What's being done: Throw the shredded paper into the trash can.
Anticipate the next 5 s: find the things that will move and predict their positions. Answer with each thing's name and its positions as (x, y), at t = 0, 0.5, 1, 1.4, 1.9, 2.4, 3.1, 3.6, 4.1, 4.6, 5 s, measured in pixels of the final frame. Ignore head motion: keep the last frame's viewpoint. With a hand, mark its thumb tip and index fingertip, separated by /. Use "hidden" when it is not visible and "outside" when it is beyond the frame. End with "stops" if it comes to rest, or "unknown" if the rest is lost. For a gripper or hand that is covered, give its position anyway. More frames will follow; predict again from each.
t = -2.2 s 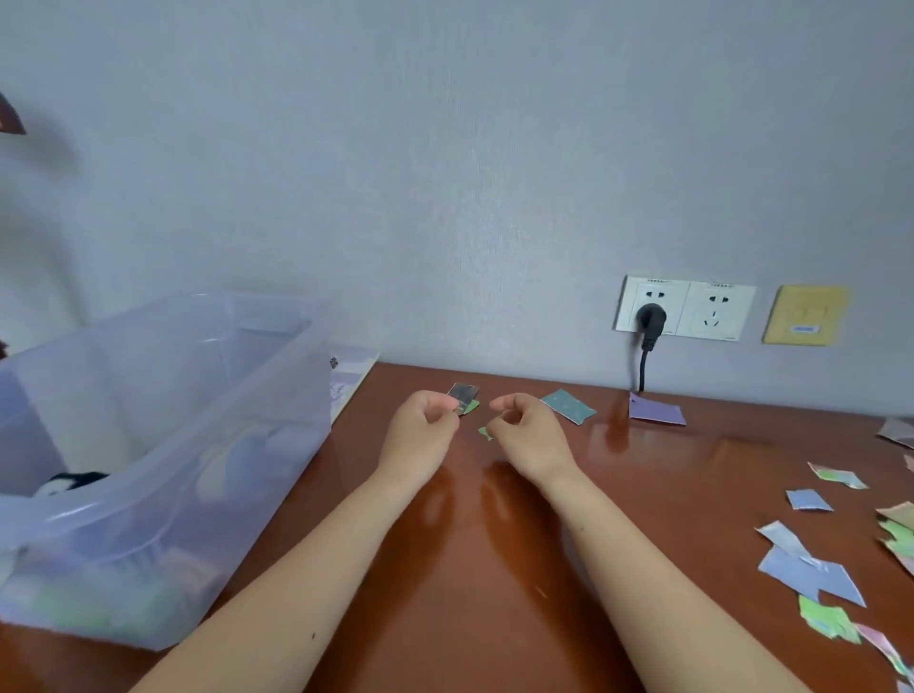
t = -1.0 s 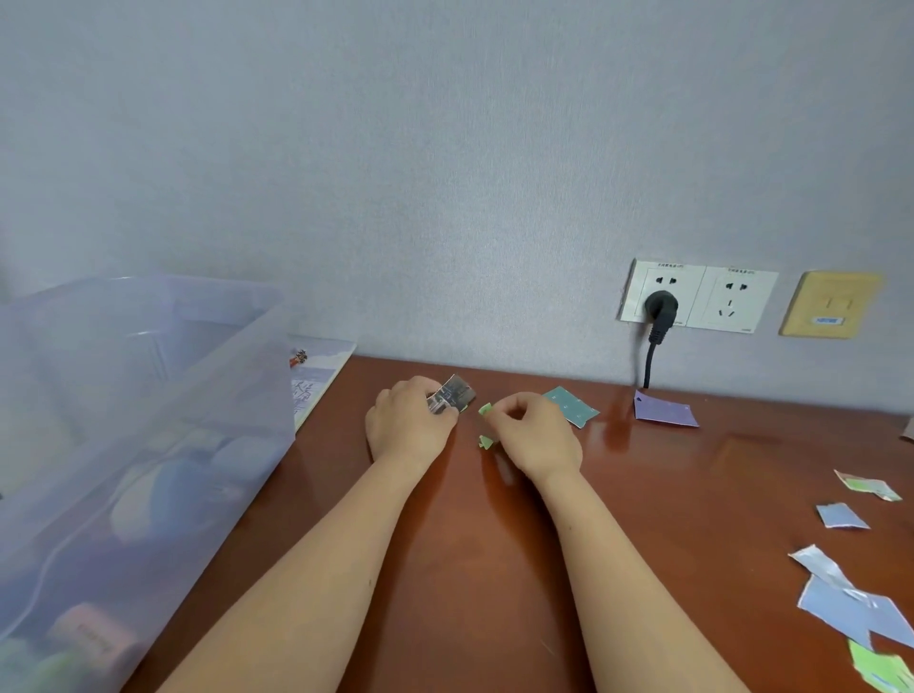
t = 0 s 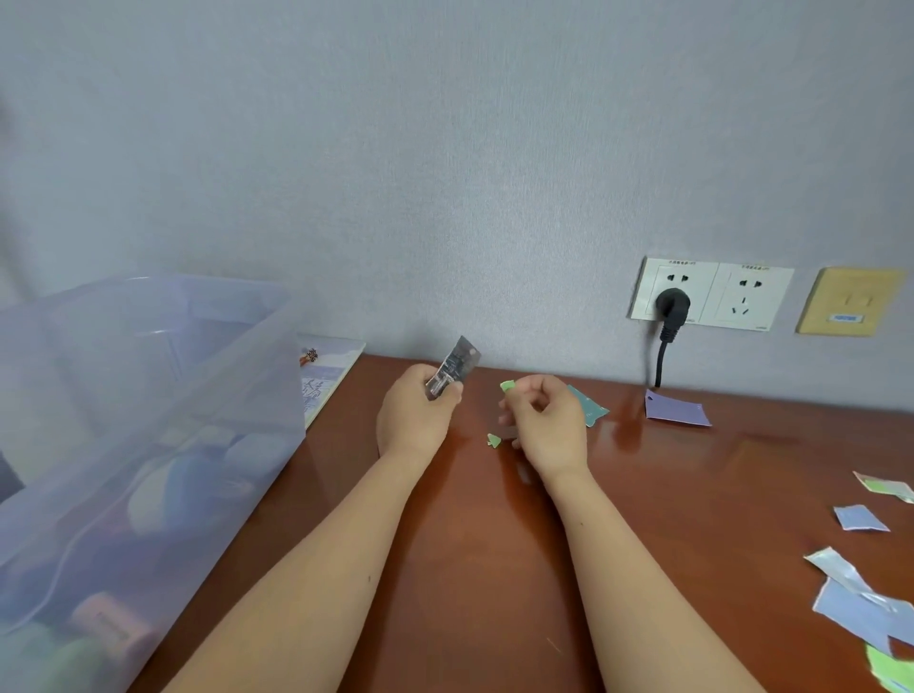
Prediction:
dark grey printed paper scrap: (453, 367) (471, 372) (464, 369) (446, 370) (440, 398) (477, 437) (435, 407) stops
tiny green paper scrap: (494, 440) (494, 440) (491, 443) (489, 429) (486, 409) (477, 405) hidden hidden hidden hidden hidden
left hand: (457, 384)/(452, 388) (464, 386)/(460, 382) (458, 386)/(453, 366) (448, 390)/(459, 372) (450, 403)/(449, 385) (473, 402)/(501, 391) (432, 400)/(446, 396) (447, 403)/(452, 398) (457, 412)/(455, 395) (447, 421)/(446, 396) (447, 423)/(447, 398)
right hand: (513, 391)/(510, 395) (526, 385)/(525, 399) (490, 443)/(490, 442) (496, 438)/(488, 447) (494, 392)/(491, 407) (465, 369)/(440, 388) (500, 444)/(483, 449) (499, 436)/(493, 450) (490, 410)/(482, 430) (494, 446)/(489, 451) (492, 435)/(488, 448)

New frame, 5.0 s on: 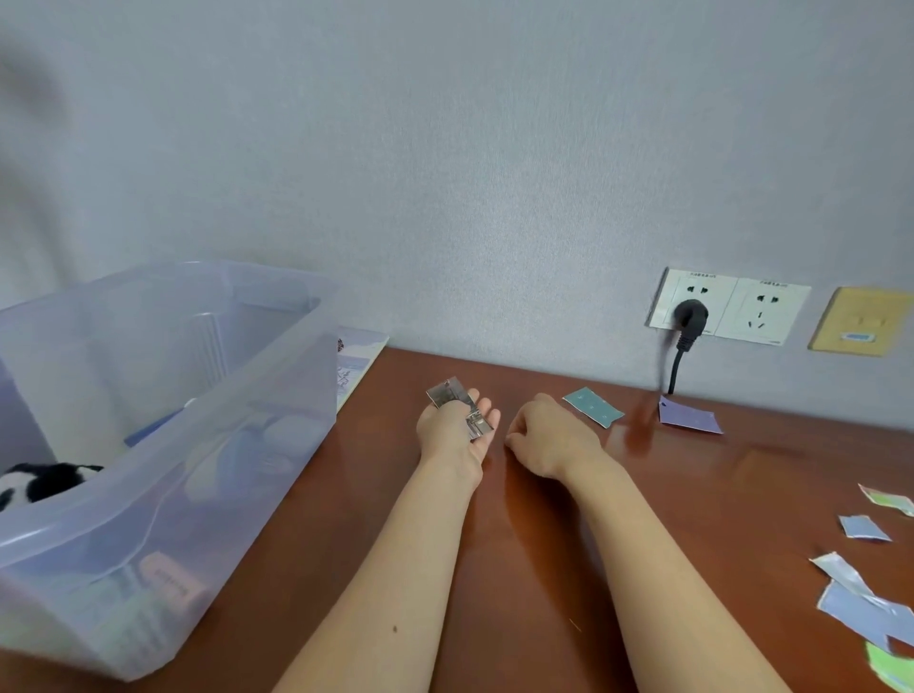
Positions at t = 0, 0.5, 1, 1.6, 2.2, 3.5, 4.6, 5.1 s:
dark grey printed paper scrap: (460, 406) (460, 406) (462, 407) (463, 408) (461, 407) (468, 407) (551, 381) (561, 388)
teal dotted paper scrap: (593, 407) (593, 407) (593, 407) (593, 407) (593, 407) (593, 407) (595, 393) (600, 383)
left hand: (471, 416)/(470, 393) (471, 413)/(472, 392) (467, 400)/(473, 387) (470, 402)/(479, 390) (465, 400)/(473, 387) (468, 396)/(479, 386) (562, 394)/(568, 372) (571, 402)/(573, 379)
right hand: (513, 430)/(508, 442) (520, 427)/(519, 443) (513, 435)/(513, 441) (508, 435)/(523, 455) (526, 433)/(513, 438) (516, 387)/(514, 403) (591, 398)/(604, 384) (608, 400)/(603, 404)

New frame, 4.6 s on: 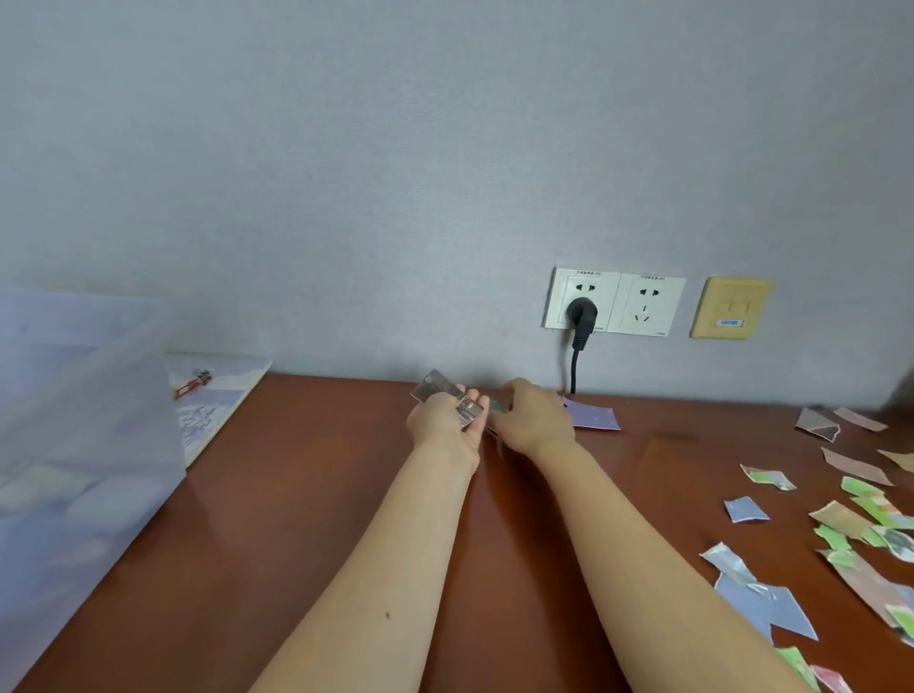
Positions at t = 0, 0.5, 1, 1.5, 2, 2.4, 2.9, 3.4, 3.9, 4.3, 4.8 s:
dark grey printed paper scrap: (447, 396) (459, 402) (530, 402) (541, 419) hidden hidden hidden hidden hidden hidden hidden
teal dotted paper scrap: (498, 402) (503, 391) (580, 401) (617, 432) (793, 556) outside outside outside outside outside outside
purple paper scrap: (591, 416) (591, 416) (593, 415) (594, 414) (768, 491) (908, 607) (906, 644) (904, 644) outside (848, 582) outside
bunch of grey and lilac paper scraps: hidden hidden outside outside outside outside outside outside outside outside (391, 625)
left hand: (460, 408)/(464, 384) (470, 415)/(472, 390) (543, 417)/(543, 391) (553, 434)/(557, 409) (746, 500)/(790, 507) outside/(911, 625) outside/(883, 645) outside/(887, 644) outside (885, 647)/(861, 582) outside/(308, 644)
right hand: (492, 408)/(507, 391) (510, 408)/(506, 413) (570, 416)/(582, 405) (620, 422)/(612, 415) (767, 520)/(771, 512) outside outside outside outside outside (394, 659)/outside

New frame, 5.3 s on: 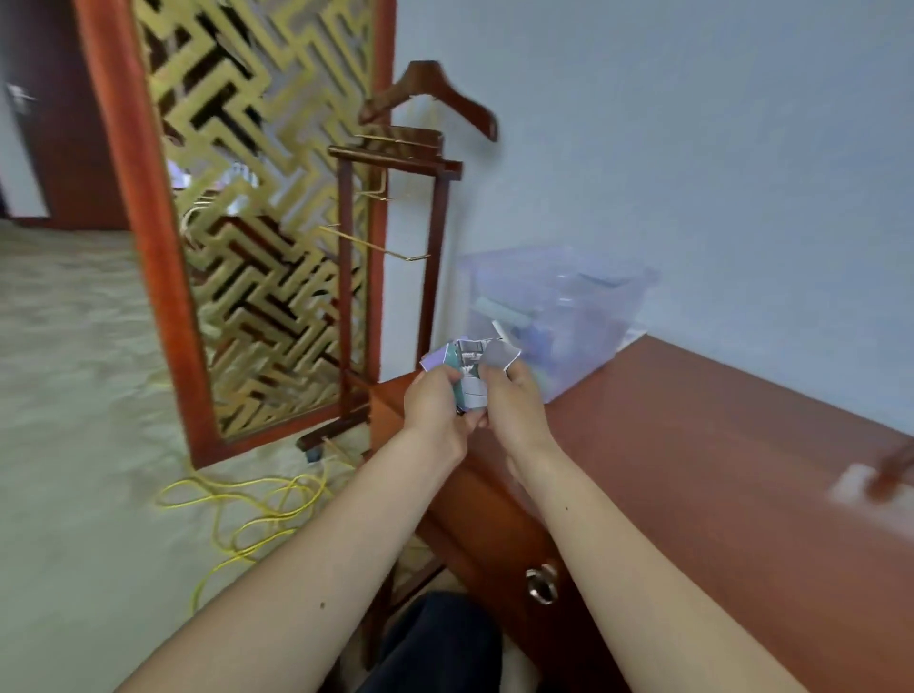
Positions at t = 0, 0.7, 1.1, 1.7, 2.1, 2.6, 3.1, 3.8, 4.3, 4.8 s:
teal dotted paper scrap: (453, 374) (255, 530) (237, 597) hidden hidden hidden hidden hidden hidden hidden
purple paper scrap: (434, 360) (237, 535) (224, 584) hidden hidden hidden hidden hidden hidden hidden
bunch of grey and lilac paper scraps: (484, 360) (277, 522) (267, 577) hidden hidden hidden hidden hidden hidden hidden
left hand: (460, 384)/(468, 355) (261, 555)/(265, 545) (237, 594)/(246, 588) (252, 571)/(269, 566) (320, 454)/(334, 439) (574, 425)/(596, 416) outside outside outside outside
right hand: (481, 369)/(464, 346) (278, 539)/(260, 529) (265, 594)/(255, 585) (297, 564)/(290, 560) (371, 463)/(363, 445) (642, 475)/(641, 453) outside outside outside outside

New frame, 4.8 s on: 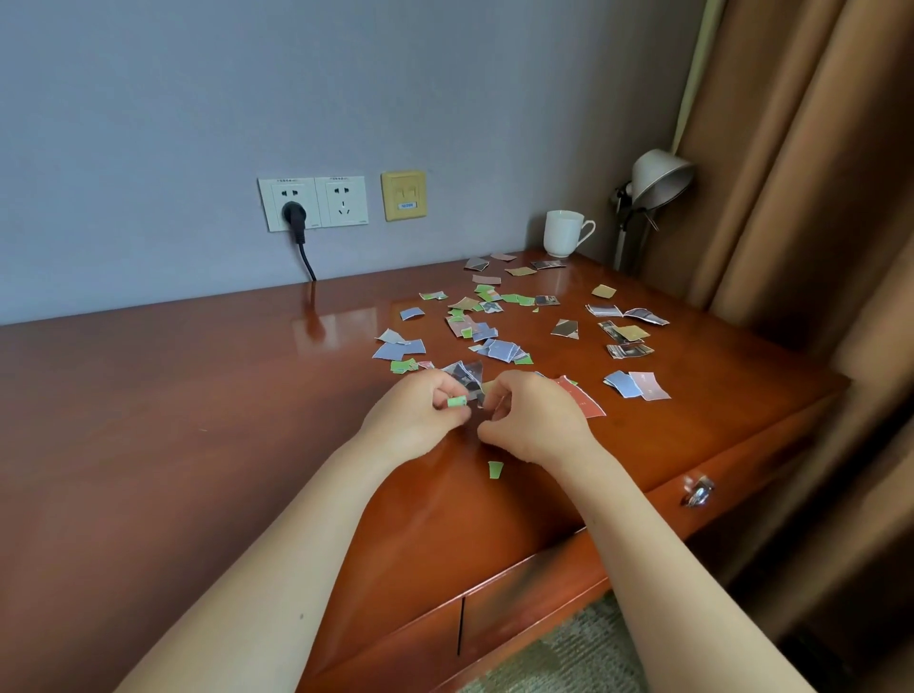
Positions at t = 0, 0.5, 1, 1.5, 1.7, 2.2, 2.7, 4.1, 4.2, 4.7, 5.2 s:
green paper scrap with printed edge: (457, 402) hidden hidden hidden (440, 418) (414, 400) (391, 383) hidden hidden hidden hidden
plain green tapered paper scrap: (496, 469) (498, 465) (474, 438) (454, 415) (446, 406) (420, 391) (395, 376) hidden hidden hidden hidden
pale square paper scrap: (496, 443) (496, 443) (503, 445) (490, 426) (484, 418) hidden hidden hidden hidden hidden hidden
bunch of grey, blue and tan paper scraps: (467, 380) (467, 380) (467, 380) (467, 380) (467, 380) (467, 380) (448, 393) (457, 393) (459, 393) (455, 389) (484, 354)
left hand: (469, 403)/(472, 393) (503, 459)/(503, 457) (507, 468)/(501, 459) (487, 421)/(482, 430) (451, 392)/(461, 394) (399, 353)/(410, 362) (389, 352)/(411, 353) (405, 363)/(420, 371) (405, 360)/(417, 370) (402, 355)/(409, 365) (423, 354)/(447, 360)
right hand: (478, 425)/(484, 409) (515, 411)/(498, 403) (509, 436)/(496, 433) (504, 443)/(496, 438) (481, 409)/(480, 405) (437, 369)/(465, 338) (431, 398)/(438, 350) (428, 382)/(460, 379) (429, 383)/(456, 382) (431, 376)/(452, 384) (489, 304)/(488, 349)

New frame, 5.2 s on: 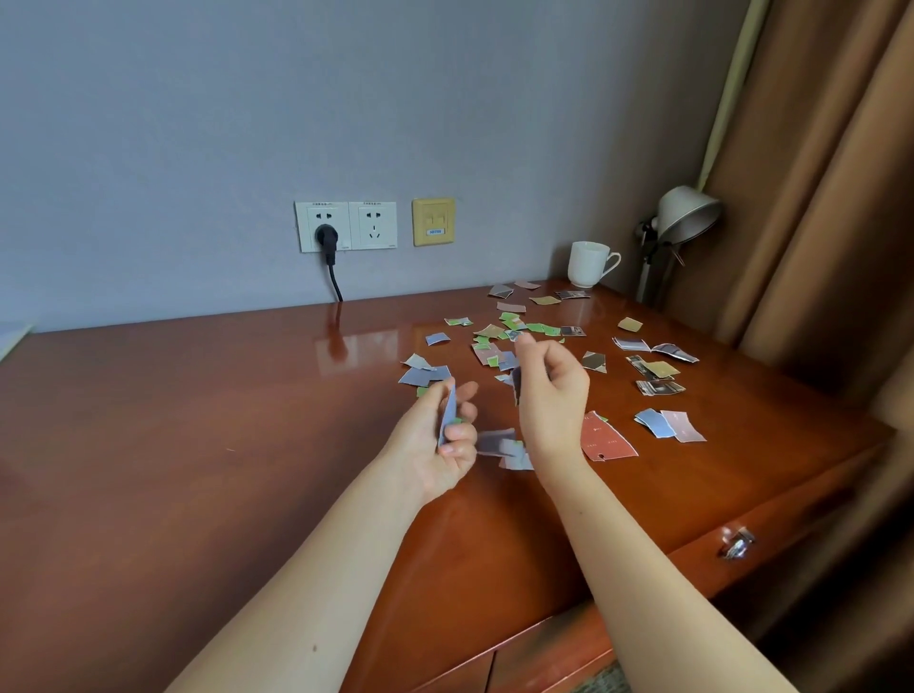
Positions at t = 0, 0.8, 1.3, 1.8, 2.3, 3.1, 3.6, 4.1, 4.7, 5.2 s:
bunch of grey, blue and tan paper scraps: (516, 386) (445, 423) (530, 427) (524, 408) (523, 420) (505, 428) (507, 433) (488, 439) (487, 432) (487, 427)
red dotted paper scrap: (606, 437) (606, 437) (587, 418) (584, 432) (527, 381) (501, 400) (498, 404) (500, 370) (476, 395) (465, 395)
left hand: (454, 383)/(478, 391) (464, 372)/(489, 386) (545, 372)/(534, 398) (521, 358)/(536, 373) (515, 343)/(537, 377) (503, 379)/(514, 371) (507, 381)/(523, 370) (520, 383)/(526, 386) (482, 429)/(470, 422) (479, 430)/(455, 425)
right hand: (525, 336)/(521, 382) (450, 345)/(451, 378) (555, 420)/(597, 394) (570, 427)/(570, 409) (520, 362)/(517, 368) (543, 434)/(543, 409) (533, 427)/(550, 411) (548, 412)/(537, 403) (513, 458)/(512, 443) (504, 445)/(508, 430)

